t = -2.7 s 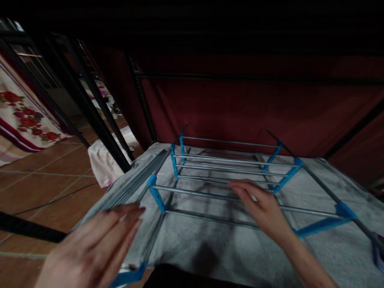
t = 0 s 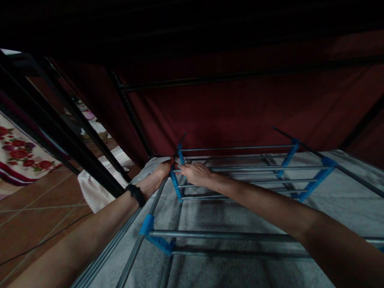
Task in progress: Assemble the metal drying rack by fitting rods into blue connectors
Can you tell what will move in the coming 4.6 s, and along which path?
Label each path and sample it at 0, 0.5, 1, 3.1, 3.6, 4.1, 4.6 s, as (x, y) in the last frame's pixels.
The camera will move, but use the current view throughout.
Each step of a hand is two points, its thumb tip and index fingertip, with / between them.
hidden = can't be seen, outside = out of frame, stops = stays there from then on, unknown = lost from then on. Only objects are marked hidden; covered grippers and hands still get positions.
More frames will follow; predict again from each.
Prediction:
right hand: (181, 173)/(181, 172) (180, 173)/(182, 173) (189, 192)/(186, 193) (179, 186)/(180, 186) (178, 185)/(179, 186) (178, 185)/(178, 184) (179, 188)/(181, 189)

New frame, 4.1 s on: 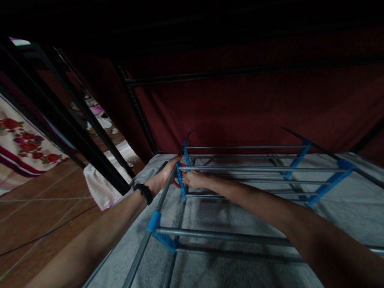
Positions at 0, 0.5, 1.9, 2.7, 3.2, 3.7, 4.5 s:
metal rack frame with blue connectors: (253, 197) (253, 197) (253, 197) (253, 197) (252, 197) (250, 197) (246, 191)

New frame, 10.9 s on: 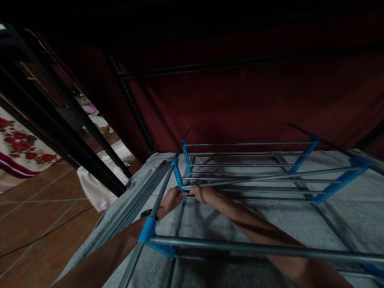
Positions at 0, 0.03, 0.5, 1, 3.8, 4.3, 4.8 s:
right hand: (191, 194)/(191, 196) (191, 193)/(191, 196) (190, 198)/(186, 192) (184, 192)/(179, 187) (188, 183)/(181, 179) (186, 182)/(185, 179) (186, 181)/(185, 181)

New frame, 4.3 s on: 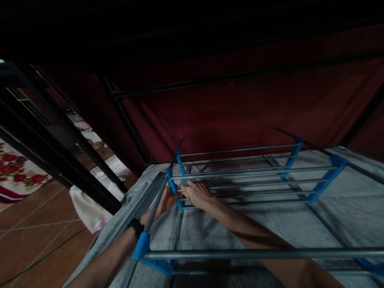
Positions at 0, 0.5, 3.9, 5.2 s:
metal rack frame with blue connectors: hidden (245, 203) (294, 198) (292, 194)
gray metal rod: (251, 173) (251, 173) (251, 173) (236, 169)
gray metal rod: (248, 185) (249, 184) (277, 184) (277, 184)
right hand: (181, 193)/(181, 190) (182, 192)/(181, 192) (336, 191)/(337, 178) (330, 186)/(327, 169)

